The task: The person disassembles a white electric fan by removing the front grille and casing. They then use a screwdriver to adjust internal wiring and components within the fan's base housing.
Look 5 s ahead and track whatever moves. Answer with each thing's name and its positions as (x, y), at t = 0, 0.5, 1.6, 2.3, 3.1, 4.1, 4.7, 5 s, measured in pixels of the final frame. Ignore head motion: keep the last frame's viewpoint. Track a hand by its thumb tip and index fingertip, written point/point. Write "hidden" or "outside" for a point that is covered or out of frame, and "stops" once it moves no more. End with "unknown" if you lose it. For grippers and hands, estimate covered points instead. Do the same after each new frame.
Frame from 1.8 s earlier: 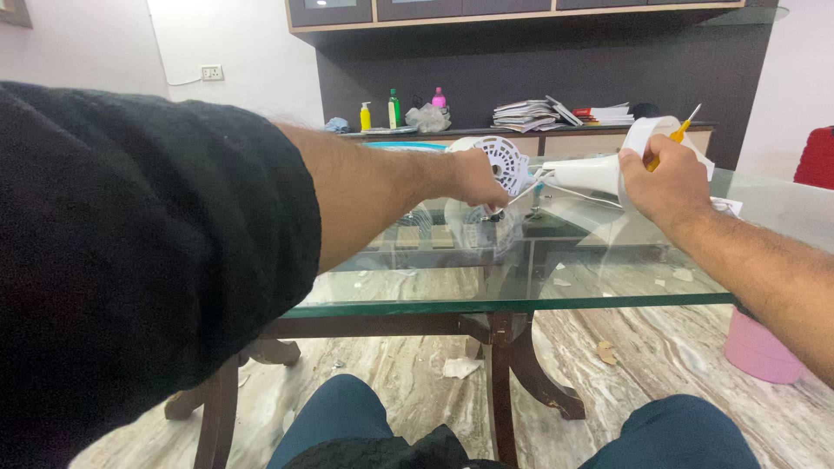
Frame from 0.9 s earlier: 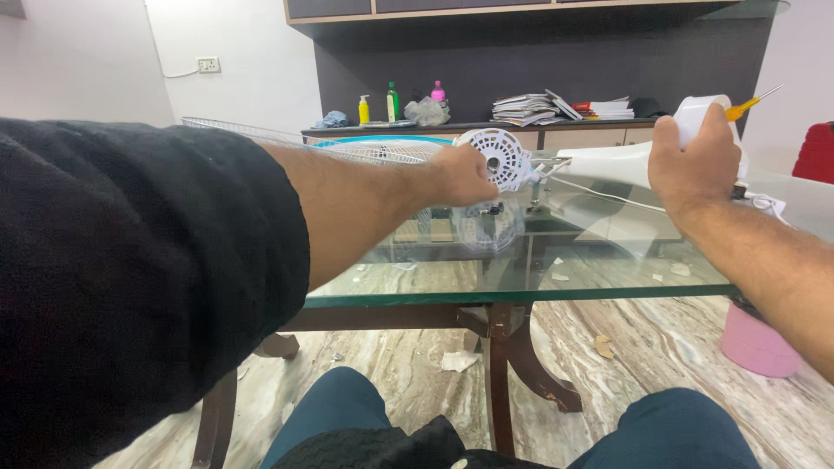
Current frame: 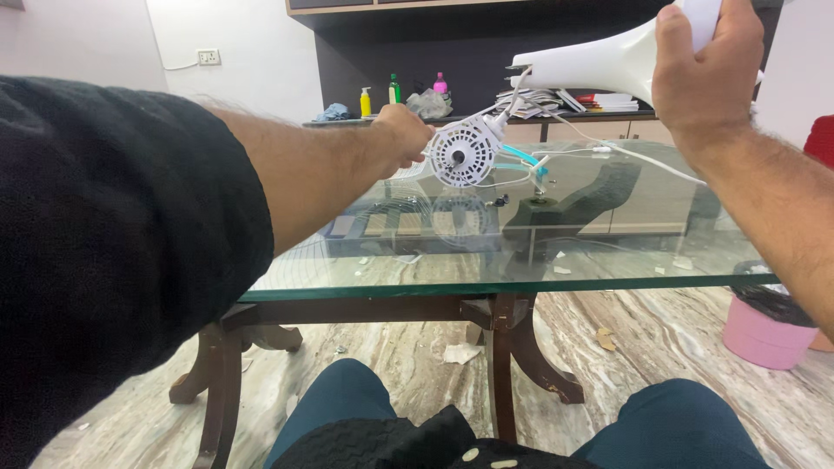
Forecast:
white fan stand housing: (632, 63) (620, 34) (544, 56) (502, 45) (569, 72) (509, 126) (501, 143) (507, 168)
yellow screwdriver: hidden hidden (578, 0) (485, 48) (558, 85) (517, 130) (644, 167) (697, 203)
white power cord: (469, 119) (481, 180) (463, 57) (598, 67) (428, 228) (445, 248) (466, 270) (479, 286)
white fan motor head: (465, 154) (475, 150) (505, 151) (522, 129) stops
push-button switch assembly with wires: hidden hidden hidden (543, 34) (601, 119) hidden (463, 205) (455, 213)
left hand: (434, 129)/(429, 135) (480, 172)/(459, 176) (447, 51)/(451, 71) (438, 74)/(418, 97) (474, 77)/(463, 109) (447, 143)/(436, 139) (414, 157)/(417, 133) (411, 113)/(415, 119)
right hand: (673, 24)/(676, 29) (666, 17)/(677, 15) (569, 109)/(579, 77) (479, 124)/(501, 109) (504, 154)/(524, 149) (487, 194)/(472, 194) (592, 242)/(585, 236) (670, 216)/(643, 227)

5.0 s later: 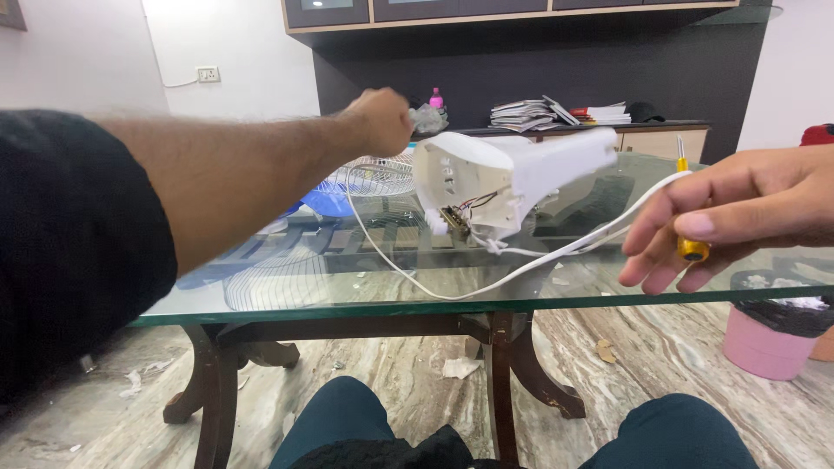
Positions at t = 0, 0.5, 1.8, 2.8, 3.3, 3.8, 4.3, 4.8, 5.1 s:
white fan stand housing: (502, 176) (525, 192) (464, 164) (462, 173) stops
yellow screwdriver: (687, 208) (646, 215) (484, 151) (486, 163) (477, 175) (467, 181) (481, 170) (473, 178) (466, 181)
white power cord: (476, 293) (462, 294) (466, 204) (465, 283) stops
push-button switch assembly with wires: (451, 221) (431, 210) hidden hidden hidden (412, 188) stops
left hand: (406, 124)/(410, 129) (501, 223)/(536, 179) (472, 207)/(467, 161) (433, 218)/(425, 150) (431, 221)/(424, 151) (421, 216)/(405, 191) (426, 210)/(410, 188) (423, 197)/(414, 196) (422, 201)/(413, 201)
right hand: (661, 221)/(636, 233) (625, 209)/(600, 227) (495, 166)/(497, 162) (491, 182)/(501, 184) (486, 189)/(494, 195) (483, 191)/(485, 190) (498, 187)/(499, 188) (485, 192)/(489, 194) (479, 196)/(482, 200)

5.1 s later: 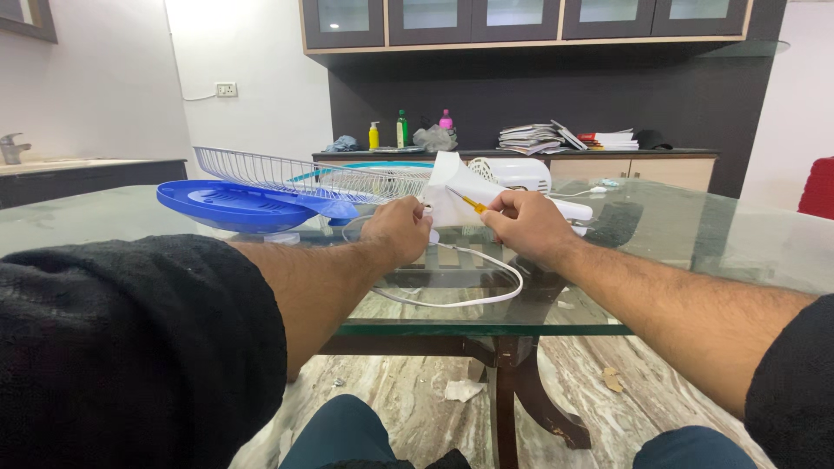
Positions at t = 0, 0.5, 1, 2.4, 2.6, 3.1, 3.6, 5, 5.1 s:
white fan stand housing: (465, 194) (471, 195) (487, 192) (497, 185) (496, 184) (505, 183) stops
yellow screwdriver: (473, 203) (485, 194) (523, 173) (515, 199) (516, 197) (545, 185) (542, 194) (531, 202) (531, 200)
white wire fan grille: (306, 175) (306, 175) (306, 175) (306, 175) (306, 175) (306, 175) (326, 197) stops
push-button switch assembly with wires: (426, 208) (430, 211) (440, 210) (457, 210) (457, 211) (473, 214) stops
left hand: (430, 221)/(421, 221) (429, 230)/(435, 216) (452, 247)/(457, 214) (452, 243)/(460, 226) (452, 243)/(454, 236) (435, 232)/(435, 227) (370, 175)/(368, 170) (366, 184)/(356, 180) (368, 188)/(357, 183)
right hand: (486, 218)/(488, 222) (497, 212)/(499, 211) (527, 189)/(534, 193) (500, 209)/(518, 222) (505, 209)/(522, 221) (534, 200)/(549, 208) (530, 215)/(550, 213) (519, 228)/(553, 218) (521, 227)/(553, 221)

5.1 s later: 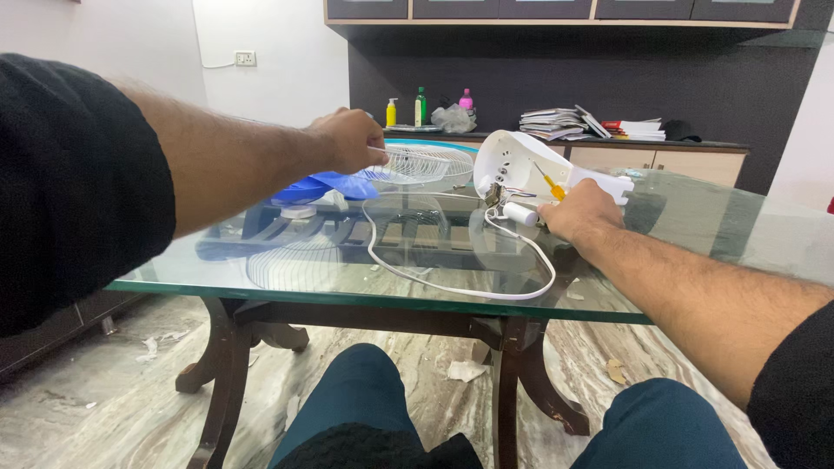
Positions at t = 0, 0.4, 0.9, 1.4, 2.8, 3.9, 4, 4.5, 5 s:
yellow screwdriver: (553, 185) (551, 187) (554, 189) (552, 190) (556, 191) (548, 187) (548, 186) (592, 152) (588, 162)
blue oval base plate: (294, 191) (294, 191) (294, 191) (252, 170) (340, 48) (335, 129) (327, 128) (410, 136) (446, 138)
left hand: (385, 163)/(375, 158) (391, 155)/(378, 155) (203, 145)/(208, 175) (190, 144)/(196, 168) (276, 55)/(283, 62) (293, 140)/(304, 139) (288, 141)/(299, 140) (338, 141)/(344, 145) (375, 167)/(376, 161)
right hand: (540, 212)/(574, 207) (538, 212)/(573, 206) (541, 212)/(576, 207) (541, 212)/(575, 206) (553, 212)/(584, 205) (543, 206)/(574, 198) (543, 208)/(573, 201) (569, 165)/(593, 162) (563, 184)/(589, 196)

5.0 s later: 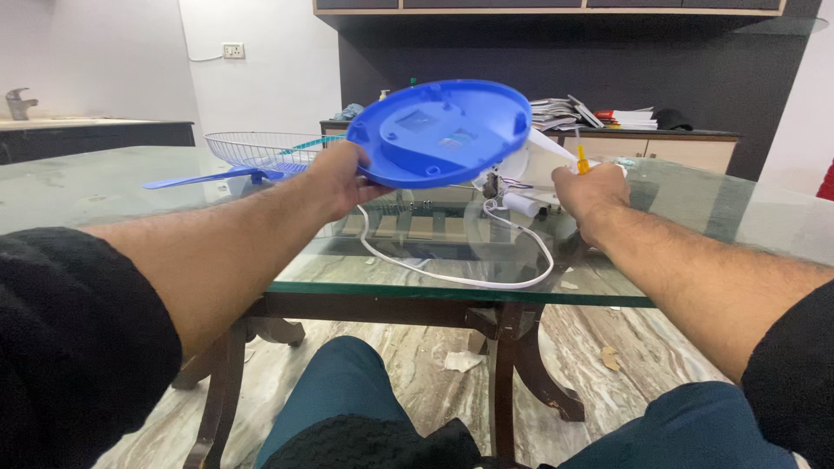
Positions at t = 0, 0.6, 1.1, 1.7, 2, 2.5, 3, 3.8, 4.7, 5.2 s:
white fan stand housing: (537, 167) (524, 173) (526, 169) (531, 173) (539, 171) (569, 174) (551, 174) stops
yellow screwdriver: (581, 156) (597, 163) (595, 167) (607, 166) (631, 161) (681, 126) (631, 179) (633, 177) (629, 173) (627, 172)
blue oval base plate: (439, 133) (281, 109) (108, 177) (292, 194) (311, 187) stops
push-button switch assembly with wires: (490, 186) (490, 186) (490, 186) (490, 186) (490, 186) (536, 205) (534, 213) (524, 185) (530, 182) (515, 172)
left hand: (368, 163)/(369, 157) (198, 128)/(206, 136) (17, 178)/(31, 191) (215, 185)/(214, 195) (188, 156)/(165, 155) (510, 201)/(513, 190) (526, 225)/(524, 205) (504, 185)/(476, 167) (531, 178)/(526, 180) (511, 194)/(493, 187)
right hand: (556, 179)/(582, 191) (572, 192)/(585, 201) (571, 193)/(583, 206) (580, 193)/(592, 204) (605, 191)/(614, 200) (644, 153)/(667, 146) (592, 199)/(628, 217) (611, 208)/(614, 206) stops

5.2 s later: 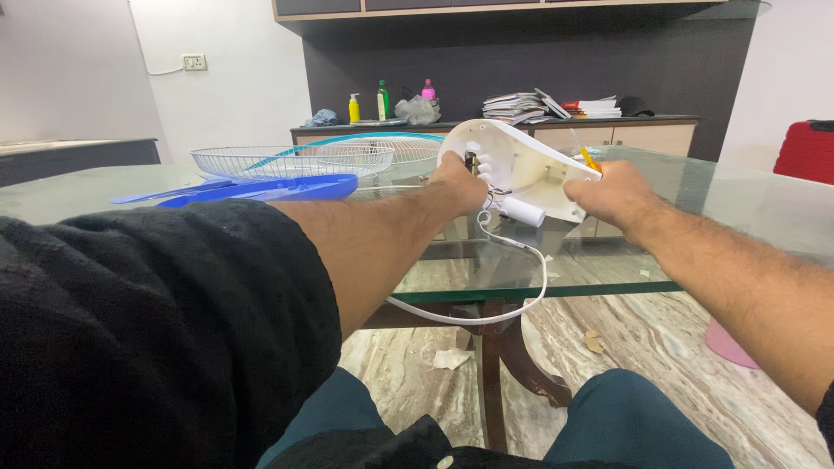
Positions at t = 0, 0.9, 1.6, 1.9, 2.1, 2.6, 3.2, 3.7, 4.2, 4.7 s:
push-button switch assembly with wires: (476, 165) (481, 164) (495, 178) (501, 176) (502, 176) (487, 154) (488, 132) (475, 128) (476, 125) (472, 133)
left hand: (478, 187)/(460, 181) (473, 182)/(472, 176) (480, 185)/(457, 173) (499, 191)/(475, 182) (497, 201)/(476, 184) (477, 176)/(465, 174) (479, 153)/(466, 151) (463, 149)/(451, 148) (465, 152)/(440, 139) (466, 150)/(447, 127)

